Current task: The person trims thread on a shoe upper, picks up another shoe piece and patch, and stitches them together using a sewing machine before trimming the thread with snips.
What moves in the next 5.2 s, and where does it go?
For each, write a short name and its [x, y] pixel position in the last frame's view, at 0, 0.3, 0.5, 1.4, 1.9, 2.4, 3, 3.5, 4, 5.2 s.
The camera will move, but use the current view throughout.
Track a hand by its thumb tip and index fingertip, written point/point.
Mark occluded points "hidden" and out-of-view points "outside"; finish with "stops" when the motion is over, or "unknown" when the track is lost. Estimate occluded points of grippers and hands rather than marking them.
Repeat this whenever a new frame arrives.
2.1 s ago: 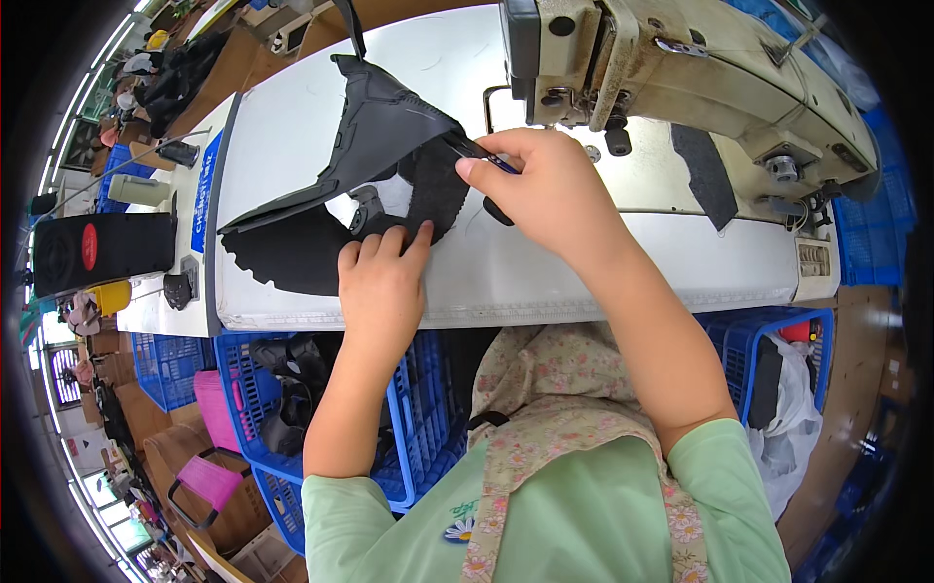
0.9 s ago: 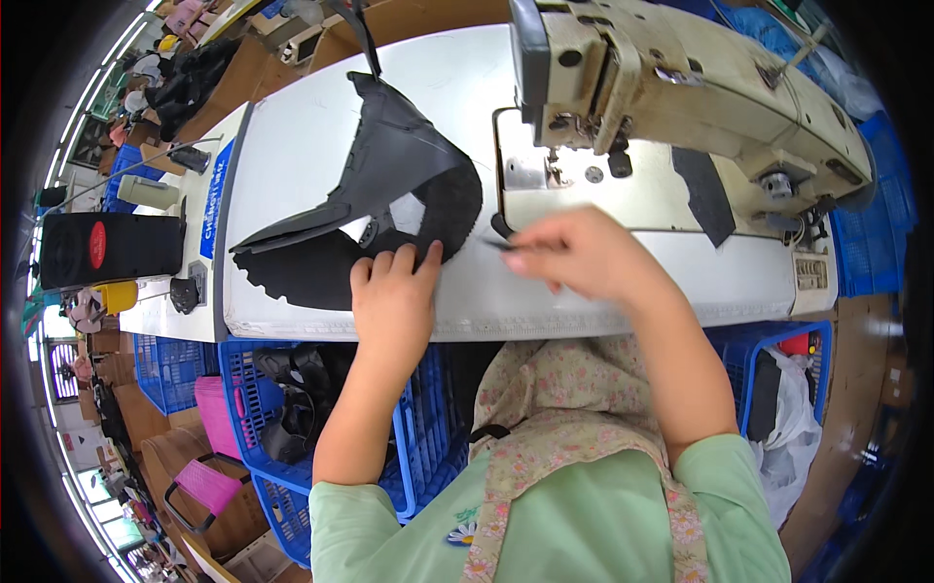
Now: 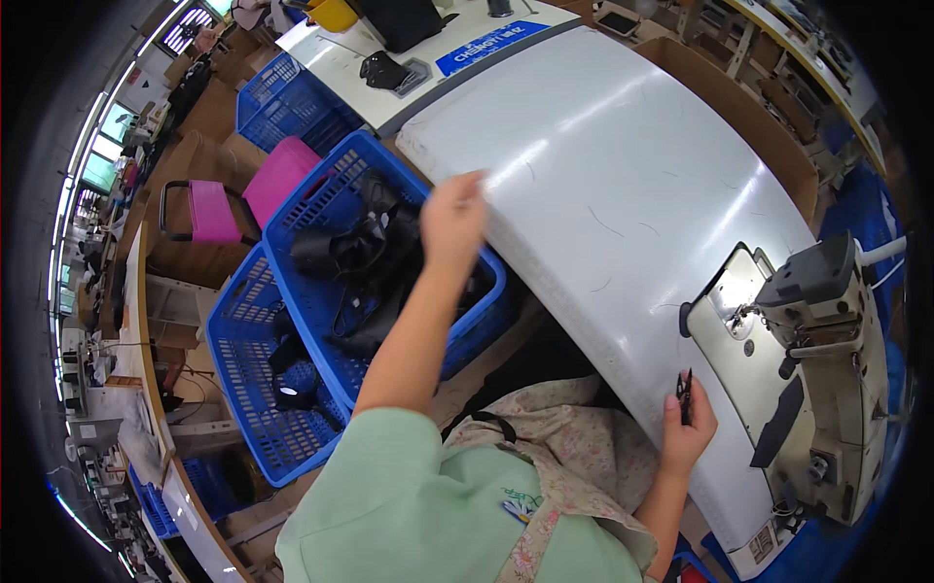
black thread snips: [684, 396] [686, 395] [684, 389] [761, 538] stops
black shoe upper with scalloped edge: [350, 248] [353, 252] [341, 256] [449, 210] [596, 208] [573, 212] [609, 280] [644, 428] [663, 473] [668, 417]
dark grey fabric patch: outside outside outside outside outside [662, 569] [697, 573] [683, 541] [680, 511] [731, 399]
left hand: [479, 190]/[482, 175] [381, 279]/[363, 269] [362, 276]/[353, 277] [211, 206]/[244, 163] [308, 116]/[372, 90] [349, 126]/[393, 126] [480, 383]/[484, 315] [582, 465]/[595, 465] [649, 363]/[700, 341] [636, 340]/[675, 358]
right hand: [668, 398]/[685, 376] [670, 393]/[685, 372] [667, 385]/[684, 366] [748, 535]/[760, 524] [700, 579]/[709, 573] [631, 579]/outside [691, 571]/[708, 561] [672, 538]/[695, 518] [629, 548]/[646, 547] [715, 418]/[737, 390]

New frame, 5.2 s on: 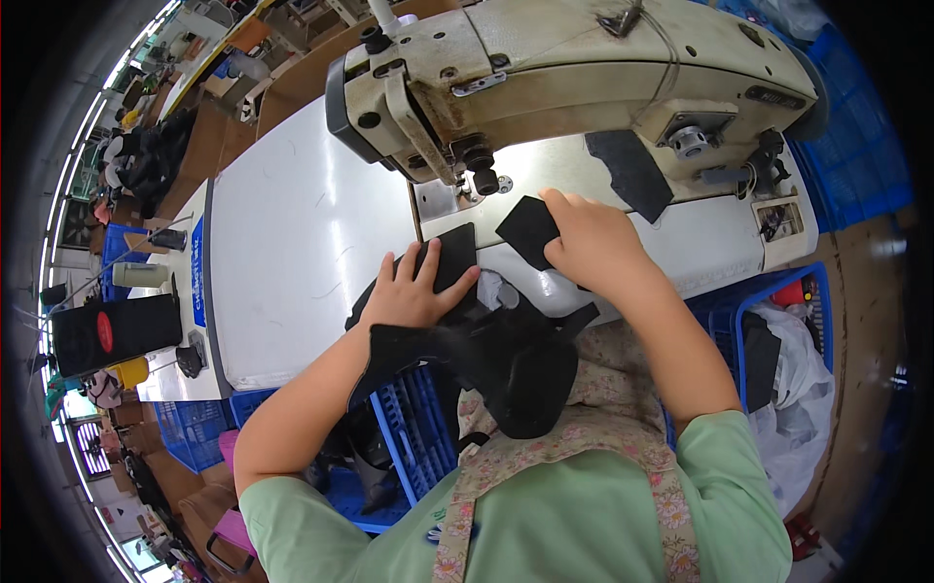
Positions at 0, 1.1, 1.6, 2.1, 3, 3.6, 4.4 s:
black shoe upper with scalloped edge: [474, 338] [472, 322] [469, 320] [469, 319] [469, 313] [471, 311] [469, 300]
dark grey fabric patch: [537, 230] [553, 187] [546, 177] [545, 174] [540, 168] [542, 166] hidden
left hand: [436, 301]/[475, 267] [448, 282]/[468, 243] [454, 277]/[469, 245] [456, 277]/[470, 244] [457, 275]/[469, 245] [456, 271]/[469, 242] [460, 272]/[469, 226]
right hand: [565, 246]/[552, 205] [519, 242]/[500, 232] [512, 242]/[494, 236] stops

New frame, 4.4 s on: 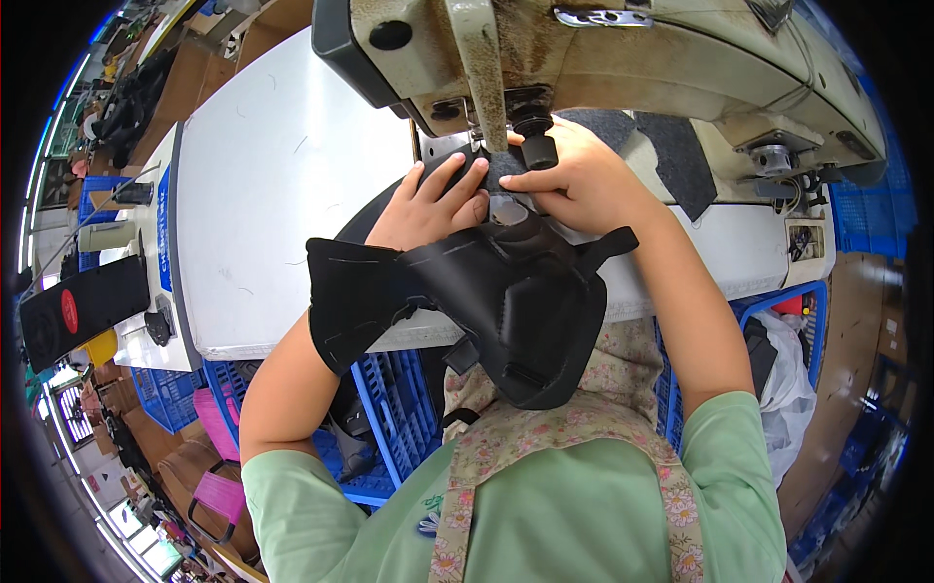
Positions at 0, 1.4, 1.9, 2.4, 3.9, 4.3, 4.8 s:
black shoe upper with scalloped edge: [474, 277] [478, 276] [475, 272] [476, 270] [471, 289] [476, 270] [476, 246]
dark grey fabric patch: hidden [594, 132] [593, 129] [593, 129] [575, 136] [572, 133] [572, 116]

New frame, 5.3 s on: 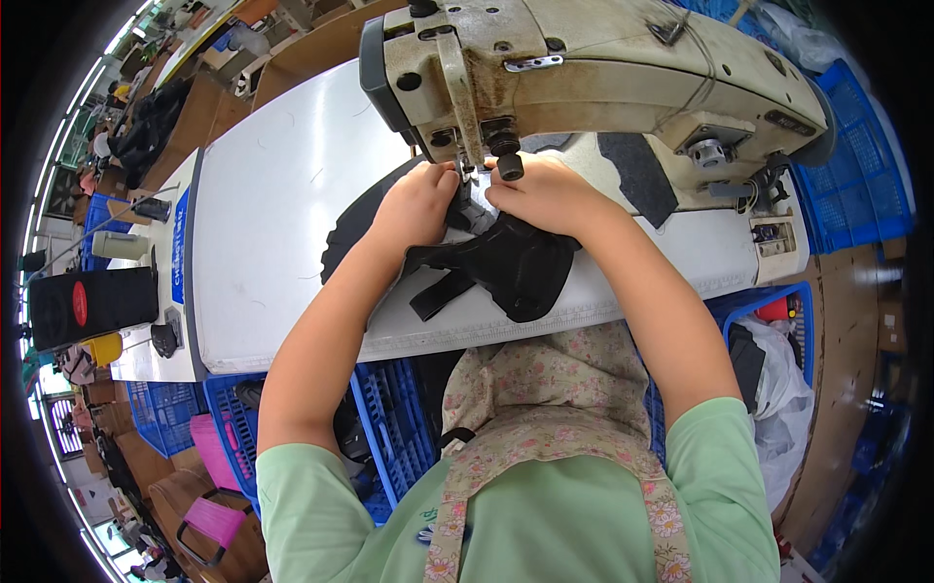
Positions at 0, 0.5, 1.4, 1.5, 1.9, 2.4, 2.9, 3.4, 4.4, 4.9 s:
black shoe upper with scalloped edge: [464, 254] [459, 247] [433, 205] [444, 209] [428, 220] [423, 231] [425, 228] [425, 217] [422, 219] [391, 202]
dark grey fabric patch: [543, 144] [547, 145] [547, 249] [554, 250] [536, 195] [506, 199] [497, 198] [501, 192] [507, 186] [514, 182]
left hand: [440, 202]/[451, 179] [371, 311]/[371, 281] [453, 232]/[448, 224] [481, 253]/[473, 245] [489, 255]/[478, 224] [466, 260]/[462, 220] [470, 255]/[467, 217] [472, 247]/[467, 210] [477, 260]/[435, 212] [485, 297]/[478, 200]
right hand: [492, 193]/[510, 190] [497, 194]/[513, 193] [493, 205]/[477, 210] [504, 206]/[481, 211] [486, 245]/[487, 231] [512, 239]/[497, 212] [513, 233]/[497, 206] [512, 230]/[496, 204] [496, 243]/[494, 221] [492, 250]/[496, 227]

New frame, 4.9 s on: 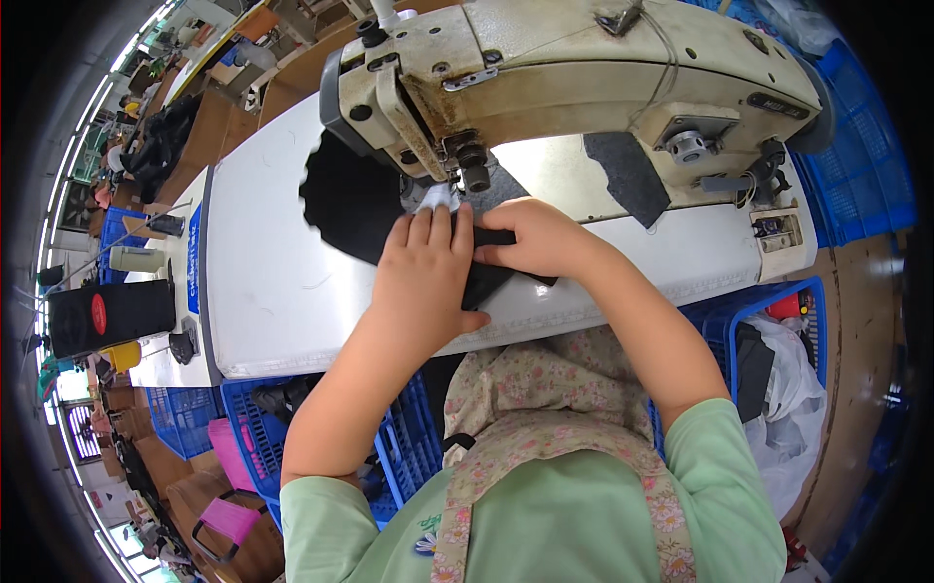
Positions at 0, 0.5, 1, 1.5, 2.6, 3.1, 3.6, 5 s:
black shoe upper with scalloped edge: [379, 216] [387, 225] [389, 227] [390, 229] [378, 203] [378, 203] [372, 192] [378, 199]
left hand: [473, 302]/[460, 209] [474, 306]/[466, 250] [473, 303]/[469, 243] unknown
right hand: [478, 257]/[484, 234] [512, 243]/[497, 223] [513, 243]/[496, 224] [517, 246]/[497, 225] [511, 211]/[492, 195] [513, 208]/[491, 197] [508, 203]/[488, 190] [510, 200]/[498, 199]

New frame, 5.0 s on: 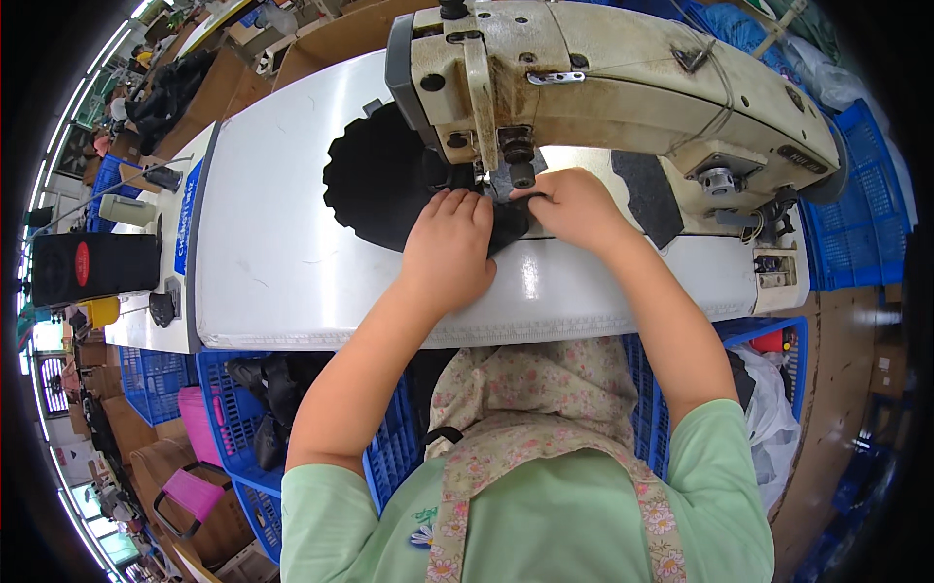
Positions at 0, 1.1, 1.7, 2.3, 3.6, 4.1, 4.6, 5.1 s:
black shoe upper with scalloped edge: [400, 179] [402, 154] [394, 150] [391, 163] [390, 164] [387, 161] [390, 162] [394, 168]
left hand: [478, 254]/[485, 199] [429, 243]/[470, 199] [433, 232]/[470, 190] [451, 236]/[469, 200] [453, 235]/[472, 208] [460, 223]/[474, 195] [453, 243]/[472, 209] [467, 233]/[484, 203]
right hand: [534, 202]/[520, 199] [509, 236]/[494, 214] [512, 225]/[494, 202] [527, 204]/[505, 196] [526, 212]/[505, 200] [535, 193]/[502, 183] [534, 201]/[517, 198] [532, 187]/[516, 185]

